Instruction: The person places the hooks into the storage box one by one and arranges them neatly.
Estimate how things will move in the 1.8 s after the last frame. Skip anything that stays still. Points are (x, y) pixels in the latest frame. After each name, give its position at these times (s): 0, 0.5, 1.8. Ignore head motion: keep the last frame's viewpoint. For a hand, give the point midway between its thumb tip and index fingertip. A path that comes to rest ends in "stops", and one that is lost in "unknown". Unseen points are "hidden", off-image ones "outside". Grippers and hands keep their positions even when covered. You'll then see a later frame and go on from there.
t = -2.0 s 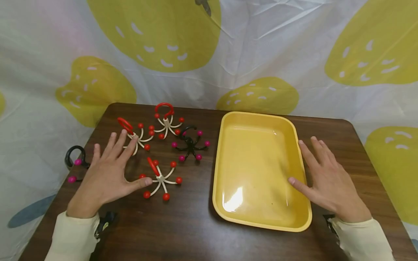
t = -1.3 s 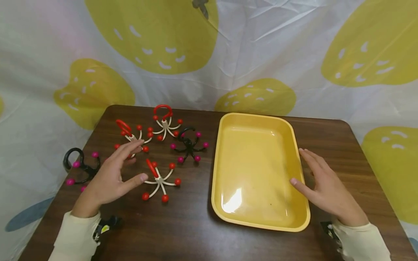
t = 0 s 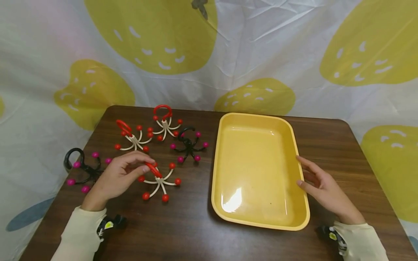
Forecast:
red and white multi-prong hook: (160, 180) (163, 178) (183, 162)
left hand: (157, 163) (159, 162) (181, 145)

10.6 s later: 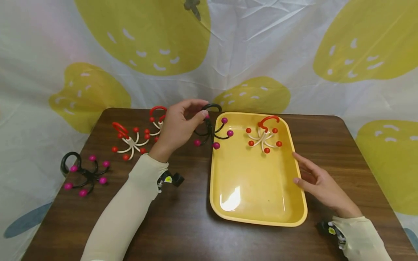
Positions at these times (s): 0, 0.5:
black and pink multi-prong hook: (210, 130) (226, 129)
left hand: (211, 110) (227, 111)

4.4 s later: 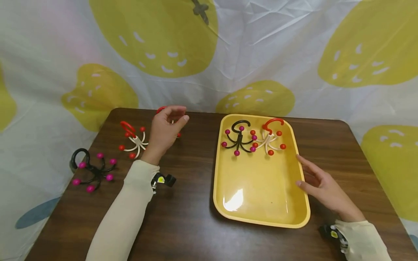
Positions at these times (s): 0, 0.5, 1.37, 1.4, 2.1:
red and white multi-prong hook: (161, 111) (161, 111) (169, 124) stops
left hand: (192, 114) (173, 110) (169, 108) (169, 108) (174, 108)

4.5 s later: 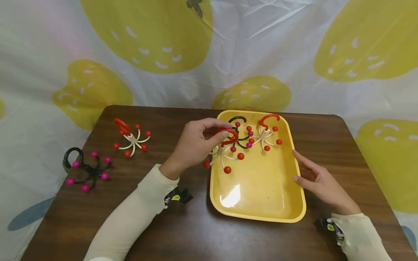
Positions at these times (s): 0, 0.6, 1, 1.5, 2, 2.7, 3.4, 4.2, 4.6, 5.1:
red and white multi-prong hook: (221, 149) (243, 158) (253, 158) (264, 160) (270, 160) stops
left hand: (232, 131) (255, 142) (267, 141) (279, 143) (283, 144) (282, 143) (264, 132) (233, 123) (213, 117) (189, 112)

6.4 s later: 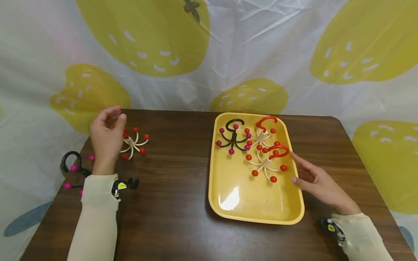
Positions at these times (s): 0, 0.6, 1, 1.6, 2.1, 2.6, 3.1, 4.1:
red and white multi-prong hook: (130, 141) (130, 141) (132, 141) (130, 142) (132, 142) (136, 140) (143, 144) (184, 142)
left hand: (130, 111) (128, 116) (128, 120) (129, 124) (127, 123) (131, 116) (142, 111) (183, 116)

